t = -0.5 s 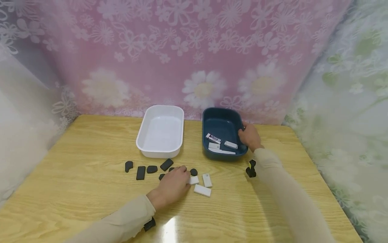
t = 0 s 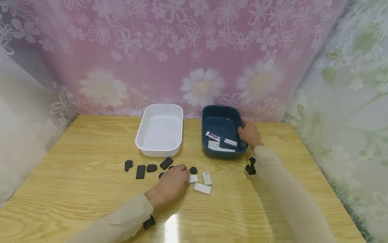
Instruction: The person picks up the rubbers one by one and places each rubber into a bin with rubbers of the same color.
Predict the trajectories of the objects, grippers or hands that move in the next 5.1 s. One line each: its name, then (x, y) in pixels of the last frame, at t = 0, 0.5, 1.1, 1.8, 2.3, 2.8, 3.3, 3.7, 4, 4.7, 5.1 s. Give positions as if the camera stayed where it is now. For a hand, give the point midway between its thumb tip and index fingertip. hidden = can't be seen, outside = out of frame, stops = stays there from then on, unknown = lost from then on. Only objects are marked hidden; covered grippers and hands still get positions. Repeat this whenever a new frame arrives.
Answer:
white rectangular eraser: (192, 179) (199, 154) (214, 140) (219, 143) (218, 146) (215, 146) stops
white rectangular eraser: (202, 188) (202, 188) (202, 188) (202, 188) (202, 188) (202, 188) (202, 188) (204, 189) (205, 190) (204, 187) (208, 156)
left hand: (192, 179) (200, 156) (215, 142) (219, 142) (219, 143) (223, 138) (215, 166) (206, 188) (205, 188) (205, 184) (209, 157)

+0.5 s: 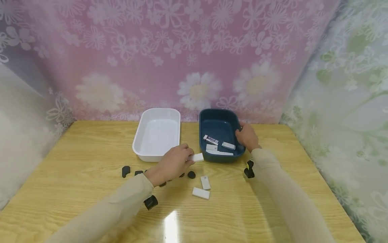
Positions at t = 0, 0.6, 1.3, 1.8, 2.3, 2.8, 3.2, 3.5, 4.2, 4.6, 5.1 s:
white rectangular eraser: (196, 157) (211, 144) (216, 146) (216, 149) (212, 149) stops
white rectangular eraser: (201, 193) (201, 193) (201, 193) (201, 193) (201, 193) (201, 193) (202, 193) (203, 194) (202, 191) (205, 159) (211, 142)
left hand: (198, 160) (212, 146) (217, 145) (217, 146) (220, 141) (213, 170) (204, 192) (204, 192) (203, 188) (206, 161) (213, 144)

